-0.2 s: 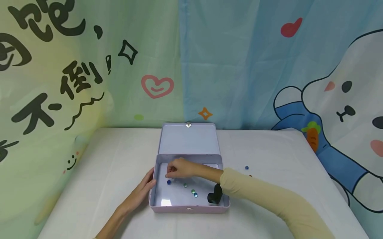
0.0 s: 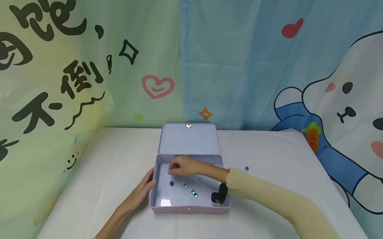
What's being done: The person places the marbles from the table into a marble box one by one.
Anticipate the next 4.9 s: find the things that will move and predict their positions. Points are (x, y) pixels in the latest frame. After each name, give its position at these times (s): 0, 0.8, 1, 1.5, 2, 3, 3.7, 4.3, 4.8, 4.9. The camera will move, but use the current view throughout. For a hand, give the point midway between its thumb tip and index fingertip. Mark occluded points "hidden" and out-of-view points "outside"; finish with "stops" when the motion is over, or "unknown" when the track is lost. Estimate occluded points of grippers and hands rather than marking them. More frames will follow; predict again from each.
green glass marble: hidden hidden (252, 182) (252, 182) (252, 183) (252, 183) (252, 183) (243, 174) (219, 171) (213, 171)
right hand: (174, 172) (222, 168) (245, 171) (260, 180) (255, 181) (255, 182) (256, 183) (247, 172) (224, 169) (219, 170)

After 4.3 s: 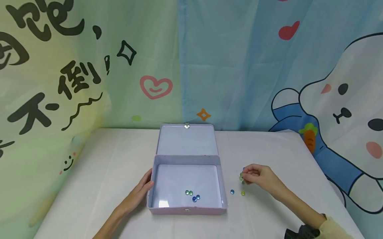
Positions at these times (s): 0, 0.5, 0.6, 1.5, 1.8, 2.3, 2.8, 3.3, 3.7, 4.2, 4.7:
green glass marble: (241, 175) (217, 171) (211, 171) (173, 177) (167, 180) (163, 180) (164, 181) (166, 181) (198, 196) stops
right hand: (245, 173) (222, 170) (217, 170) (181, 175) (175, 179) (171, 180) (172, 180) (172, 180) (177, 174) (213, 159) (247, 164)

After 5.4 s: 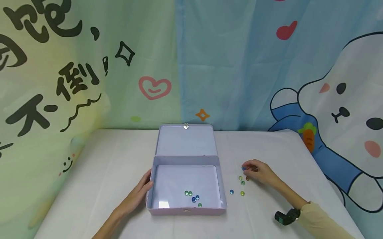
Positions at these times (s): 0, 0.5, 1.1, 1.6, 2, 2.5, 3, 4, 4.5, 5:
blue glass marble: (244, 169) (244, 168) (243, 168) (243, 168) (243, 168) (243, 168) (244, 166) (236, 161) (221, 163) (199, 165)
right hand: (247, 168) (246, 167) (246, 167) (246, 167) (246, 167) (247, 167) (247, 163) (239, 160) (225, 162) (204, 164)

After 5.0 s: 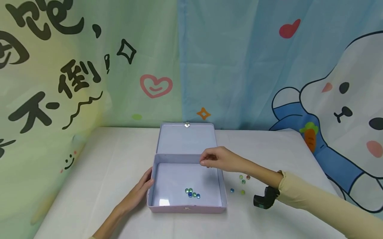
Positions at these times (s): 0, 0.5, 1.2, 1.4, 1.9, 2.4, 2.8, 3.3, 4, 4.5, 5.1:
blue glass marble: (200, 163) (186, 171) (180, 179) (181, 179) stops
right hand: (205, 163) (191, 170) (186, 177) (186, 178) (186, 179) (186, 179) (195, 166) (244, 165) (251, 176) stops

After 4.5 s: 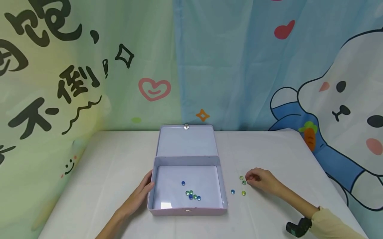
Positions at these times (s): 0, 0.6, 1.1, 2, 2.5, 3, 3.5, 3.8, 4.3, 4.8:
amber glass marble: (247, 179) (247, 179) (246, 179) (245, 178) (240, 170) (228, 167) (202, 170) (189, 175) (179, 174) (176, 175)
right hand: (249, 178) (249, 178) (249, 177) (249, 176) (243, 168) (232, 167) (209, 170) (198, 174) (187, 173) (185, 174)

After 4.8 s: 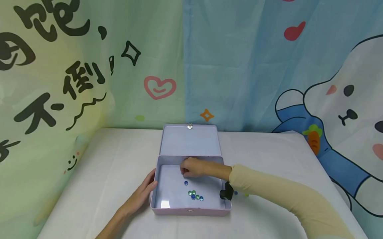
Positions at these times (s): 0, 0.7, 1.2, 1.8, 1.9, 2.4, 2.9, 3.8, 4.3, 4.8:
amber glass marble: (184, 175) (186, 176) (195, 187) stops
right hand: (188, 174) (188, 175) (193, 167) (232, 162) (237, 166) (251, 184) stops

